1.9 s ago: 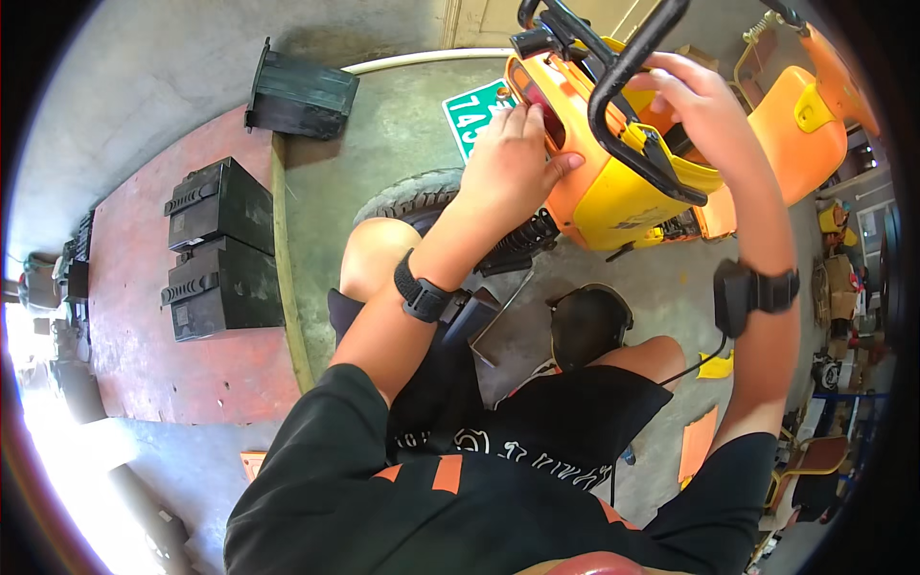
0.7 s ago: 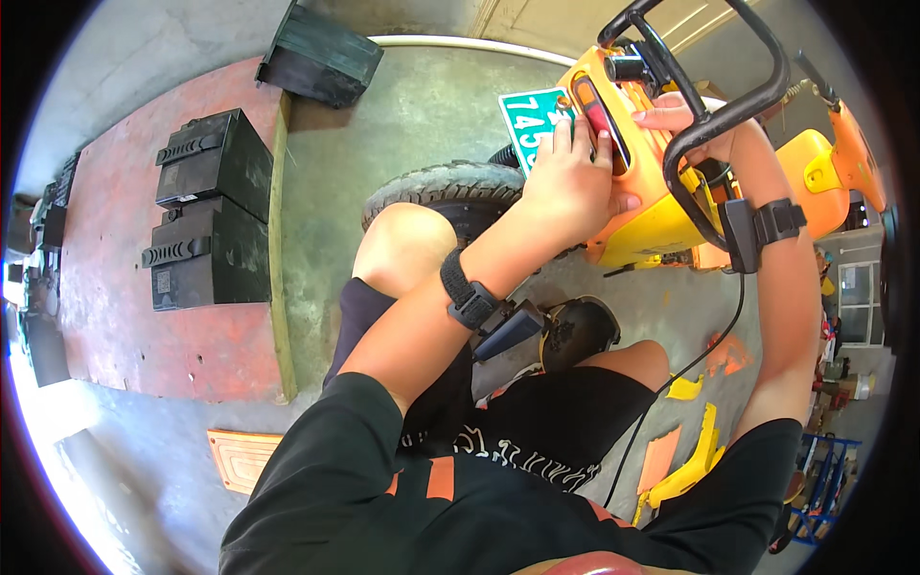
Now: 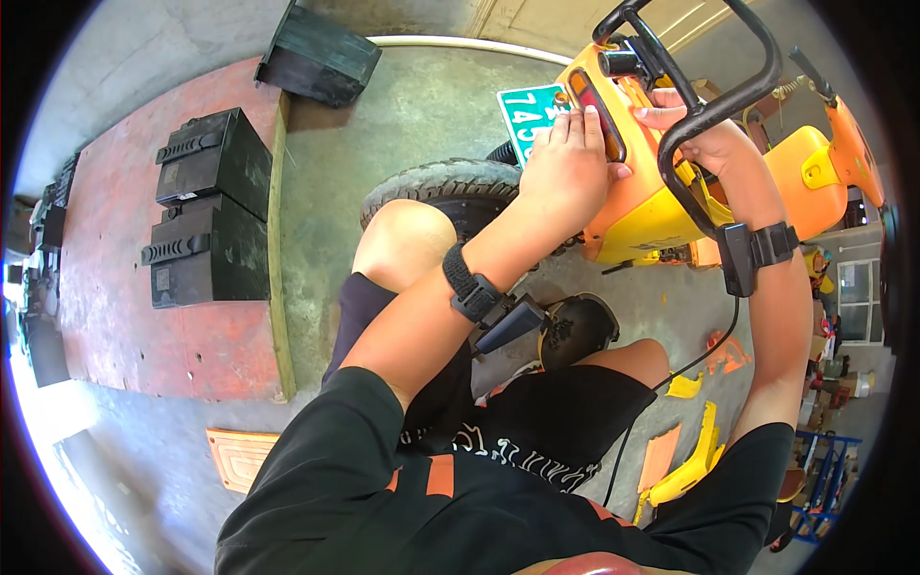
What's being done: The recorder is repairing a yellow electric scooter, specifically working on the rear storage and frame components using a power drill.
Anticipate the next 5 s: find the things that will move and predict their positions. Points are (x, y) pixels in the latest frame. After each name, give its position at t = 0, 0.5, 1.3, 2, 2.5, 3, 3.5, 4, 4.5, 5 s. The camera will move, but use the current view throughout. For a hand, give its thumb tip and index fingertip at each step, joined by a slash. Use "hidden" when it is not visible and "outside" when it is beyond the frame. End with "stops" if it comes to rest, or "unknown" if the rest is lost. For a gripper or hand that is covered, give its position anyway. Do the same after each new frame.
orange plastic tail-light cover: (615, 122) (618, 125) (631, 138) (687, 165) (687, 165) (687, 165) (687, 165) hidden hidden hidden
left hand: (620, 167)/(586, 108) (618, 167)/(587, 97) (608, 167)/(593, 102) (615, 178)/(609, 110) (620, 194)/(609, 115) (642, 166)/(631, 94) (592, 95)/(588, 83) (635, 111)/(622, 92) (642, 115)/(633, 106) (660, 129)/(637, 111)
right hand: (639, 119)/(630, 107) (639, 113)/(635, 109) (673, 120)/(659, 115) (631, 120)/(623, 128) (648, 131)/(642, 146) (696, 281)/(703, 275) (665, 317)/(669, 315) (672, 335)/(672, 330) (645, 341)/(641, 337) (547, 351)/(546, 345)

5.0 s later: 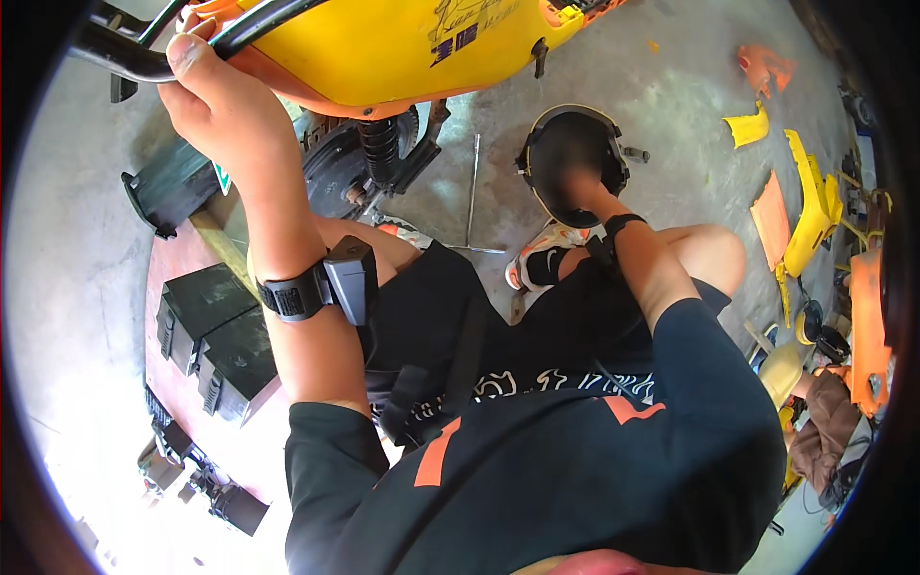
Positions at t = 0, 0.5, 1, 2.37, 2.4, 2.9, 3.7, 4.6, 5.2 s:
small dark screw: hidden hidden hidden hidden hidden hidden hidden (636, 45) (598, 6)
left hand: (182, 38)/(213, 16) (176, 52)/(217, 13) (168, 55)/(211, 27) (165, 55)/(208, 30) (165, 55)/(209, 28) (170, 51)/(211, 28) (178, 53)/(219, 19) (195, 51)/(191, 38) (215, 130)/(236, 116)
right hand: (566, 187)/(561, 181) (569, 177)/(565, 172) (553, 181)/(561, 175) (581, 129)/(573, 126) (583, 129)/(574, 126) (574, 154)/(570, 152) (559, 152)/(566, 152) (647, 41)/(630, 40) (554, 24)/(538, 54)

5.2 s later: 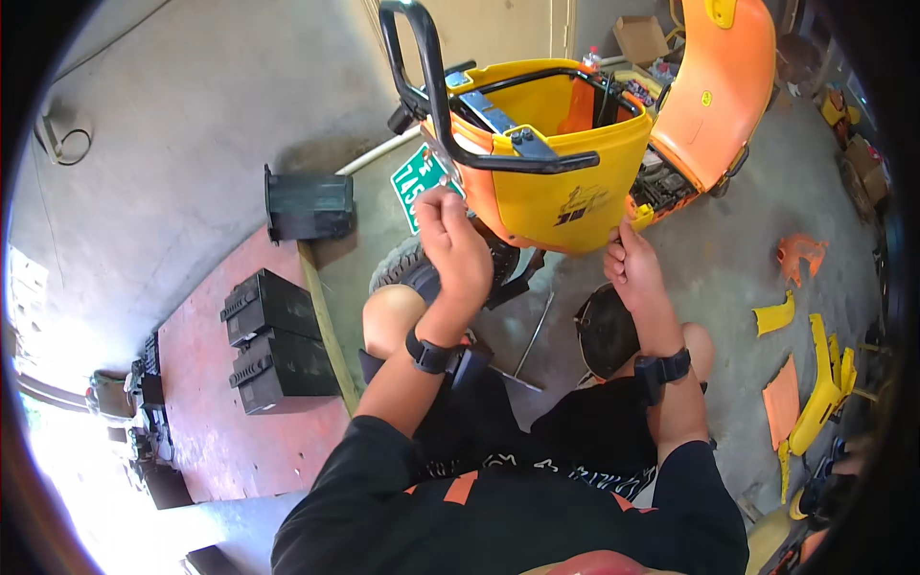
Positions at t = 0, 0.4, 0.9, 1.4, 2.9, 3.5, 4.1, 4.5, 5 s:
small dark screw: (653, 211) (628, 184) (579, 140) (502, 130) (494, 146) stops
left hand: (444, 197)/(455, 198) (572, 279)/(600, 282) (431, 194)/(443, 186) (510, 221)/(464, 147) (506, 219)/(474, 146) (510, 212)/(473, 145) (515, 202)/(473, 149) stops
right hand: (628, 219)/(615, 237) (551, 291)/(555, 284) (587, 138)/(574, 129) (510, 129)/(500, 125) (521, 153)/(499, 146) (527, 151)/(500, 148) (504, 140)/(500, 143) (503, 147)/(502, 145) (505, 151)/(502, 149)

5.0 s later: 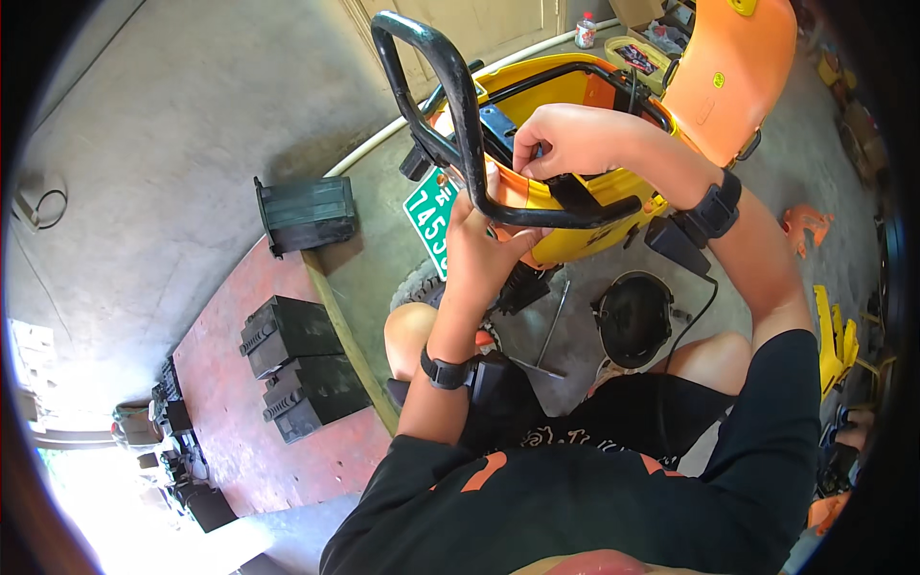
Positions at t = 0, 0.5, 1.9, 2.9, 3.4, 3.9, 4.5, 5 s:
left hand: (544, 232)/(494, 169) (545, 221)/(492, 166) (542, 220)/(484, 169) (546, 219)/(487, 166) (548, 220)/(489, 164) (543, 220)/(491, 161) (549, 225)/(500, 165) (537, 211)/(481, 158)
right hand: (535, 178)/(530, 171) (529, 163)/(526, 158) (535, 164)/(525, 157) (538, 164)/(528, 156) (535, 166)/(520, 156) (533, 160)/(537, 151) (537, 166)/(534, 159) (579, 177)/(564, 156)

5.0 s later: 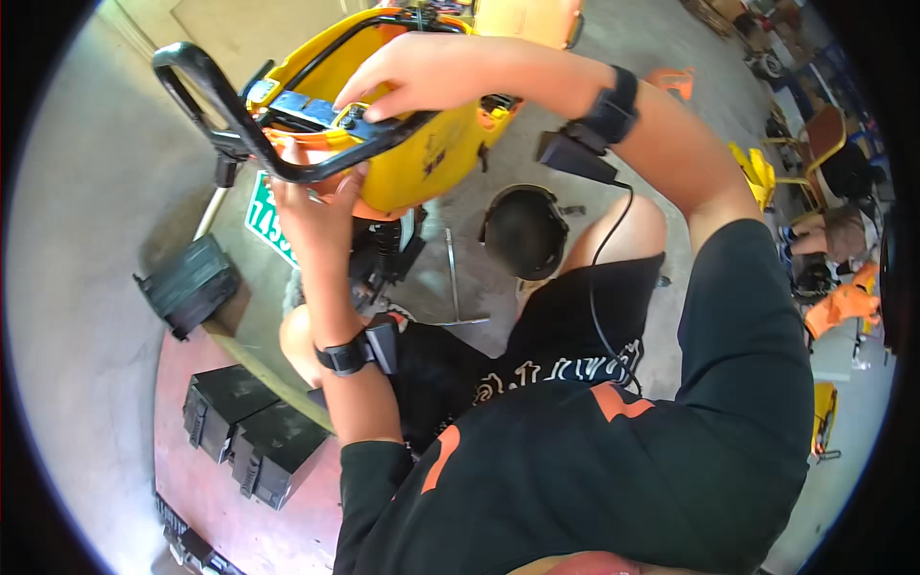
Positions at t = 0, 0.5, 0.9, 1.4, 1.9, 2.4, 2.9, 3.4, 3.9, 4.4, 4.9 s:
blue cordless power drill: hidden (642, 285) (642, 285) (645, 287) (660, 282) (739, 151) (465, 6) (383, 23) (365, 28) (345, 30) (325, 28)
left hand: (359, 169)/(290, 146) (339, 159)/(282, 144) (296, 175)/(257, 159) (262, 183)/(225, 210) (276, 182)/(235, 170) (321, 180)/(286, 164) (364, 179)/(313, 154) (371, 184)/(313, 157) (368, 179)/(314, 153) (364, 179)/(316, 157) (364, 175)/(331, 170)
right hand: (378, 114)/(359, 105) (681, 268)/(677, 256) (622, 322)/(634, 320) (623, 302)/(650, 299) (635, 284)/(645, 285) (743, 172)/(722, 139) outside/(430, 4) (331, 17)/(353, 45) (311, 22)/(346, 38) (272, 42)/(331, 54) (283, 40)/(322, 58)

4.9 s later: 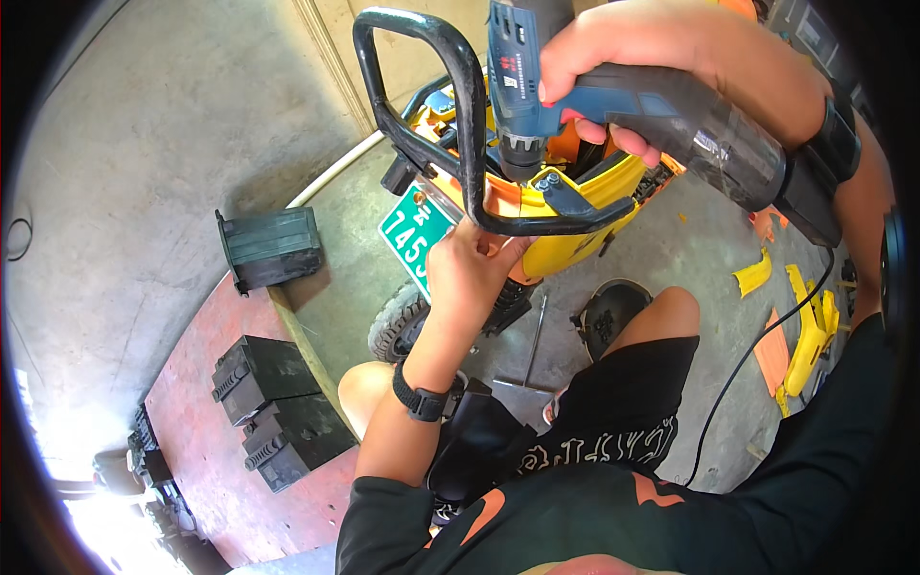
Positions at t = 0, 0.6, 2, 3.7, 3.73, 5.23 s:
blue cordless power drill: (582, 89) (586, 81) (709, 325) (614, 331) (614, 332) (581, 353)
left hand: (526, 234)/(493, 214) (527, 229)/(490, 197) (481, 237)/(484, 241) (498, 272)/(535, 275) (497, 270)/(536, 274) (503, 267)/(542, 282)
right hand: (564, 88)/(594, 132) (537, 88)/(582, 131) (715, 341)/(693, 310) (601, 337)/(601, 299) (600, 338)/(602, 299) (566, 375)/(586, 319)

